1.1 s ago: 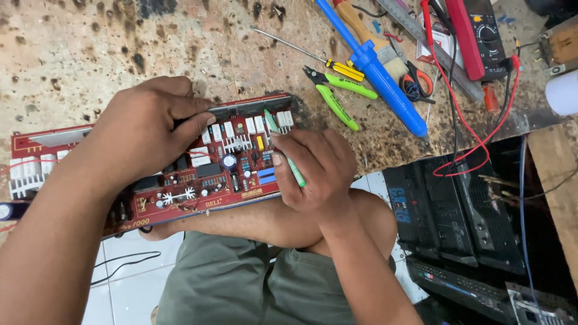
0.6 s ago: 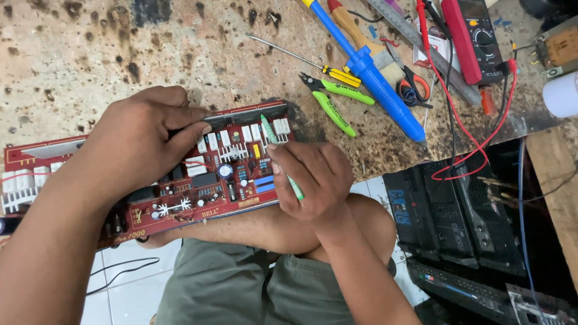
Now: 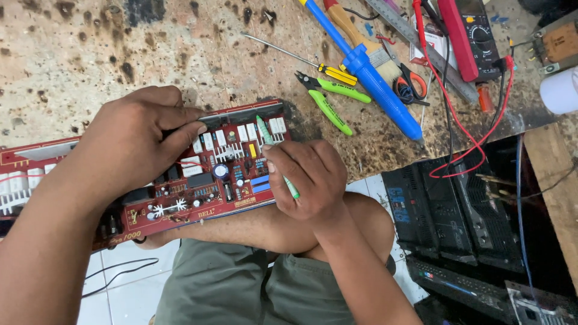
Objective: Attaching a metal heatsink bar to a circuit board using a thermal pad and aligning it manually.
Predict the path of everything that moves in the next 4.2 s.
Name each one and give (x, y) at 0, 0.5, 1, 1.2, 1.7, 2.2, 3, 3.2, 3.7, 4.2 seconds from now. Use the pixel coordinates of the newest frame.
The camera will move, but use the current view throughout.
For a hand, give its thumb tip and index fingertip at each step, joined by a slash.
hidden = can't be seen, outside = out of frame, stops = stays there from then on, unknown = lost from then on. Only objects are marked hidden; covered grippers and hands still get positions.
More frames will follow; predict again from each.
light green pen: (278, 158) (279, 158) (280, 157) (279, 157) (278, 157) (277, 157) (290, 169) (290, 167) (254, 170) (195, 174)
left hand: (196, 129)/(206, 118) (198, 129)/(207, 118) (197, 128)/(205, 121) (198, 129)/(203, 124) (198, 127)/(202, 130) (198, 128)/(202, 127) (196, 127)/(196, 130) (195, 126)/(196, 131) (169, 140)/(202, 124) (175, 137)/(192, 127)
right hand: (275, 165)/(265, 151) (276, 163)/(266, 151) (276, 165)/(267, 151) (275, 166)/(266, 151) (275, 163)/(266, 149) (275, 163)/(266, 150) (285, 177)/(279, 163) (288, 181)/(282, 162) (251, 183)/(250, 168) (196, 183)/(183, 171)

